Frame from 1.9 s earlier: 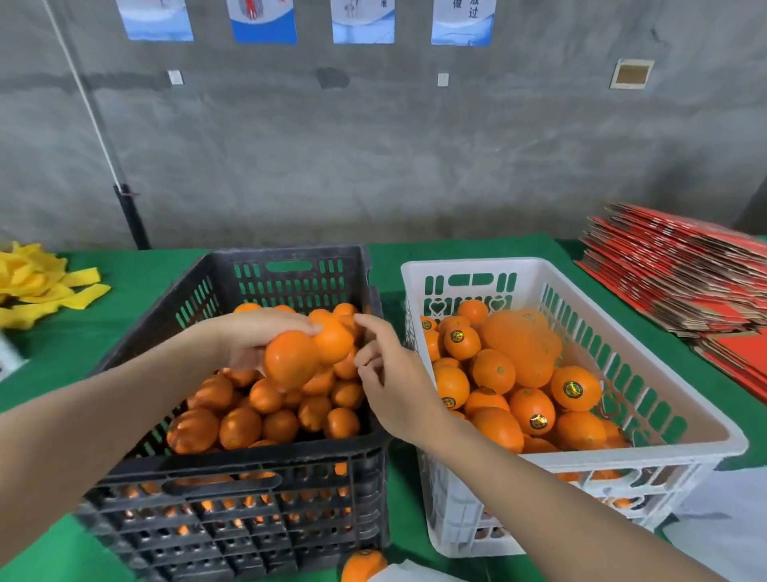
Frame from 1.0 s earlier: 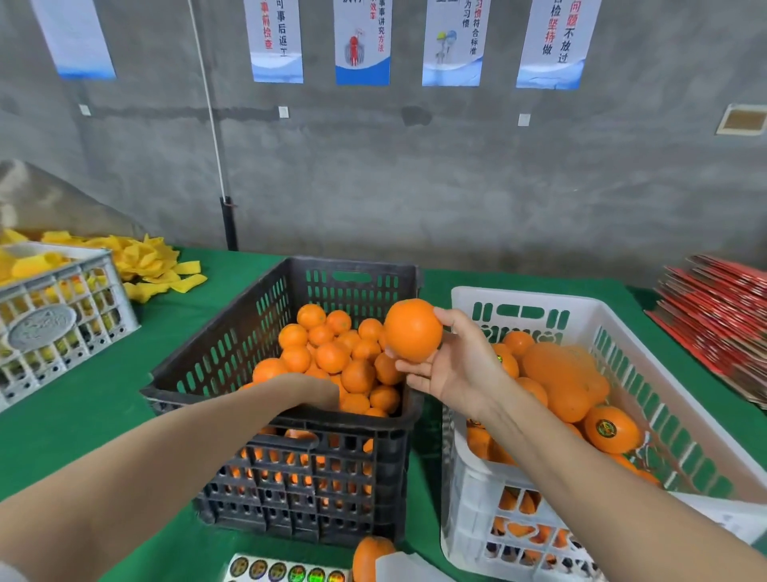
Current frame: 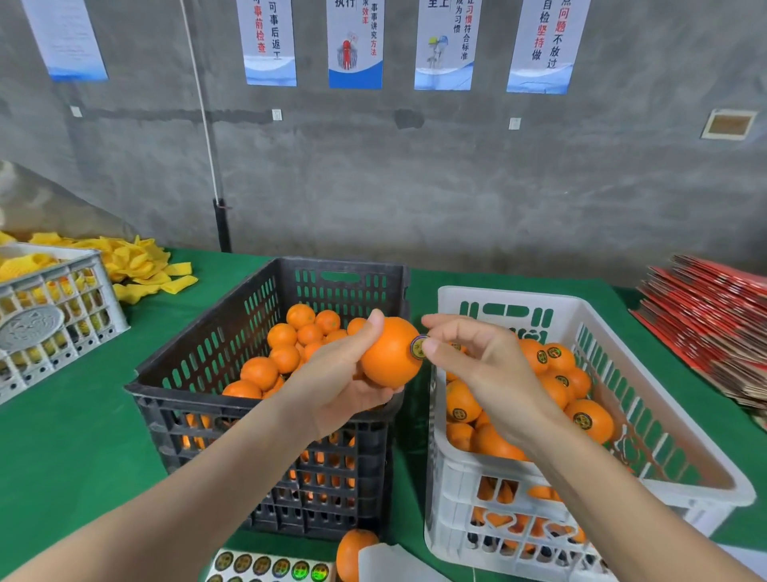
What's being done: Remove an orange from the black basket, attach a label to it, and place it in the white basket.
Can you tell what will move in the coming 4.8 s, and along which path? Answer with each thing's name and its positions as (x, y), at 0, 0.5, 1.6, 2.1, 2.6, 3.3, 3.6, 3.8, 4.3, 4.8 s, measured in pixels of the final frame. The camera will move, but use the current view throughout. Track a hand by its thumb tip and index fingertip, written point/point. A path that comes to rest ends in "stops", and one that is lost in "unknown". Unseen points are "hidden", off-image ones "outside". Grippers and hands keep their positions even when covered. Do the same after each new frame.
orange: (391, 352) (407, 361) (548, 437) hidden hidden hidden hidden hidden hidden hidden
orange: hidden hidden hidden hidden (336, 335) (409, 568) outside outside outside outside
nearly empty white sticker sheet: (398, 565) (398, 565) (398, 565) (398, 565) (398, 565) outside outside outside (425, 558) (425, 570)
left hand: (384, 318)/(392, 332) (413, 329)/(418, 340) (334, 305)/(358, 331) unknown
right hand: (418, 343)/(414, 349) (423, 360)/(429, 364) (548, 444)/(543, 420) (352, 380)/(343, 367) (407, 473)/(401, 463) (427, 538)/(432, 553) (432, 508)/(431, 523) (420, 530)/(419, 500) outside outside

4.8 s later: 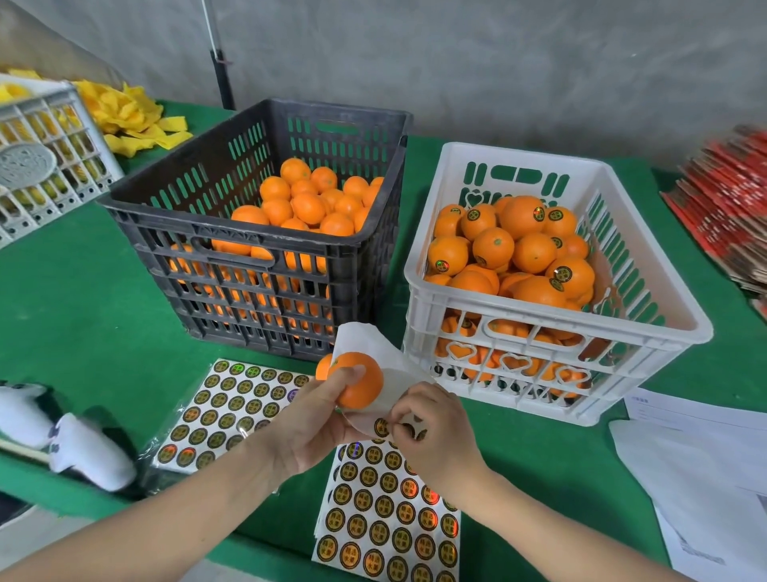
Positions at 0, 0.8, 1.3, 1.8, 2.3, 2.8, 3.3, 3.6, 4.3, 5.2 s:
orange: (356, 380) (371, 395) (420, 290) (506, 266) stops
orange: hidden hidden hidden hidden hidden hidden (285, 105) (273, 149) (390, 398) (373, 366)
nearly empty white sticker sheet: (383, 377) (402, 459) (400, 417) (397, 416) (393, 398) (393, 398) (393, 398) (393, 398) (381, 451) (328, 468)
left hand: (368, 376)/(371, 382) (379, 387)/(396, 394) (383, 370)/(384, 410) (358, 417)/(376, 409) (257, 200)/(261, 216) unknown
right hand: (396, 420)/(391, 426) (378, 382)/(377, 346) (403, 318)/(414, 257) (494, 286)/(497, 244) (374, 157)/(375, 149) (314, 198)/(309, 164) (339, 155)/(332, 143) (390, 314)/(382, 306) (411, 421)/(420, 412) (417, 435)/(409, 423)

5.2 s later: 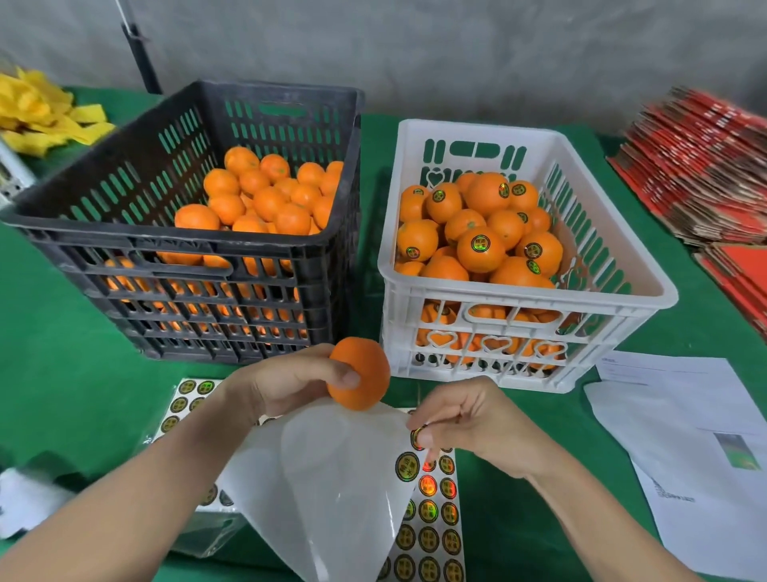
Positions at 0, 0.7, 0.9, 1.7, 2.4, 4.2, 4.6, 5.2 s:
orange: (358, 372) (347, 367) (360, 367) (389, 383) (417, 238) hidden hidden hidden
nearly empty white sticker sheet: (324, 486) (315, 478) (320, 460) (324, 450) (352, 393) (370, 344) (366, 308) (344, 291)
left hand: (353, 397)/(384, 370) (342, 378)/(369, 370) (357, 361)/(379, 376) (397, 392)/(413, 386) (363, 345)/(375, 348) (239, 124)/(245, 147) unknown
right hand: (412, 437)/(404, 428) (408, 402)/(406, 397) (395, 378)/(392, 365) (376, 396)/(362, 334) (408, 259)/(423, 218) (352, 265)/(327, 193) (300, 199)/(292, 163) (319, 178)/(312, 176)

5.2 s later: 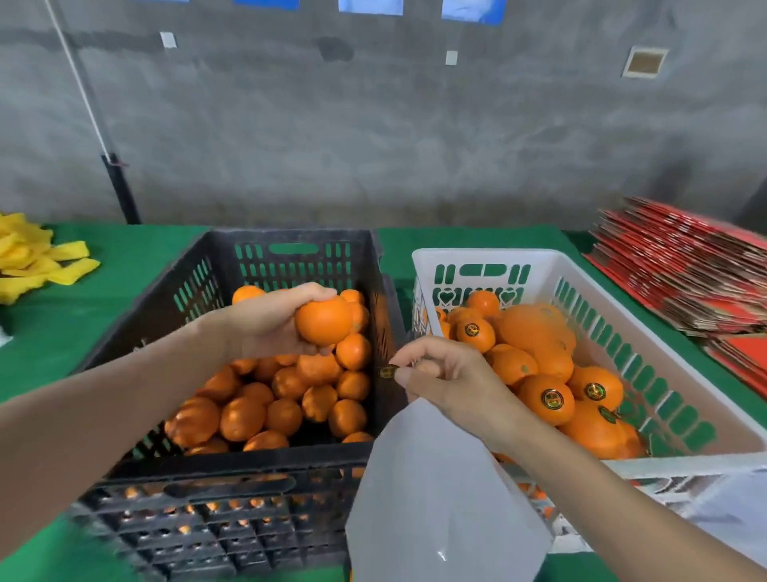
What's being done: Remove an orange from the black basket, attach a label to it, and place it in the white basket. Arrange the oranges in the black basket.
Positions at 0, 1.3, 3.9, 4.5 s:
orange: (324, 320) (512, 459) hidden hidden
nearly empty white sticker sheet: (441, 502) outside outside hidden
left hand: (340, 298)/(341, 313) (505, 472)/(505, 438) (434, 364)/(441, 346) (235, 335)/(245, 336)
right hand: (395, 366)/(389, 366) (522, 499)/(517, 424) outside (347, 350)/(342, 344)

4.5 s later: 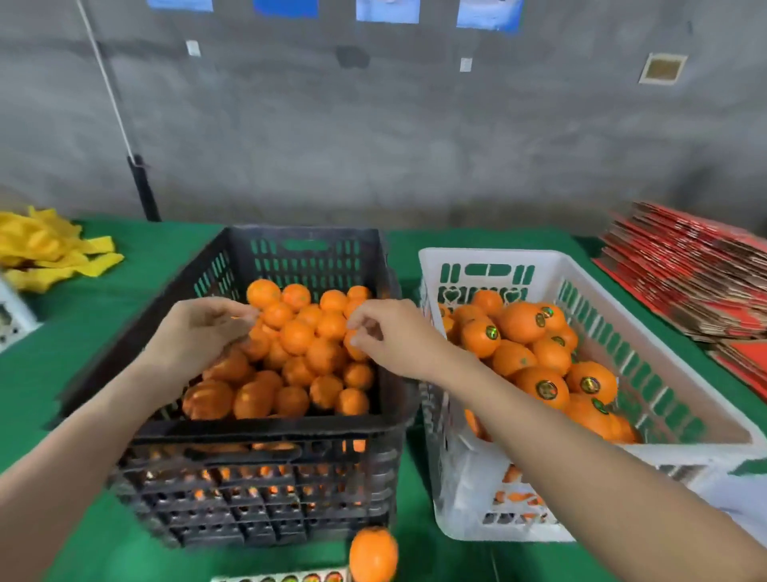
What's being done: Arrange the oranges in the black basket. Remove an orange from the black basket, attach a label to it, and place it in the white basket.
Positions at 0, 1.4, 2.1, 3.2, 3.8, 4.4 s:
orange: hidden (340, 343) (424, 535) (453, 570) (455, 549) (433, 529)
left hand: (248, 318)/(257, 319) (366, 369)/(368, 316) (467, 565)/(420, 495) outside/(448, 513) (470, 556)/(453, 498) (431, 492)/(449, 511)
right hand: (350, 334)/(345, 329) (384, 356)/(367, 282) outside (470, 554)/(470, 544) (470, 539)/(470, 546) (491, 518)/(487, 526)

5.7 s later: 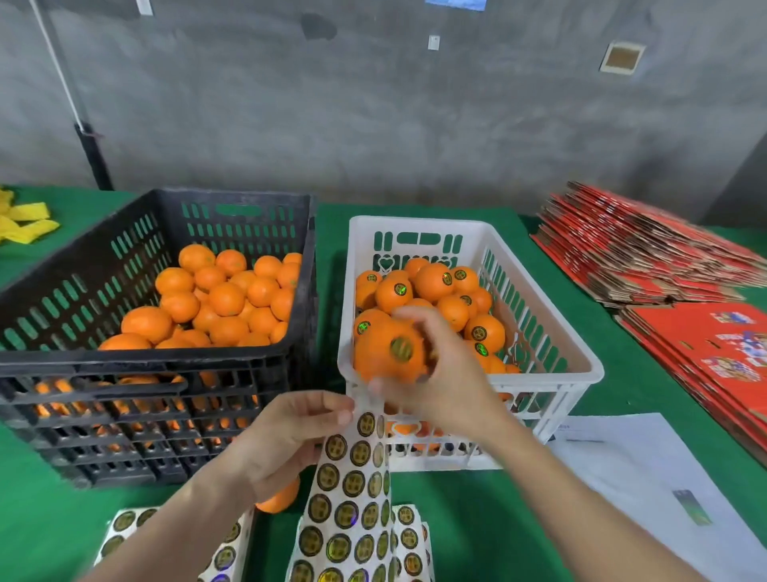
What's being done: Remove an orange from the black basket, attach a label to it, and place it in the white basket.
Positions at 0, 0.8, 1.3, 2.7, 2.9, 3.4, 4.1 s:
orange: (389, 354) (493, 306) stops
orange: (146, 324) (146, 324) (146, 324) (146, 324) (121, 328) (172, 265) (276, 340)
sheet of round gold stickers: (345, 498) (338, 473) (345, 492) (279, 431) (284, 406) (298, 409) (348, 483)
left hand: (364, 407)/(368, 419) (352, 400)/(362, 389) (334, 394)/(325, 399) (127, 335)/(145, 317) (132, 369)/(146, 351) (191, 283)/(202, 256) (269, 311)/(308, 336)
right hand: (366, 381)/(386, 313) (387, 344)/(383, 339) (347, 395)/(358, 392) (249, 341)/(240, 263) (253, 342)/(251, 265) (280, 308)/(276, 290) (315, 350)/(308, 355)

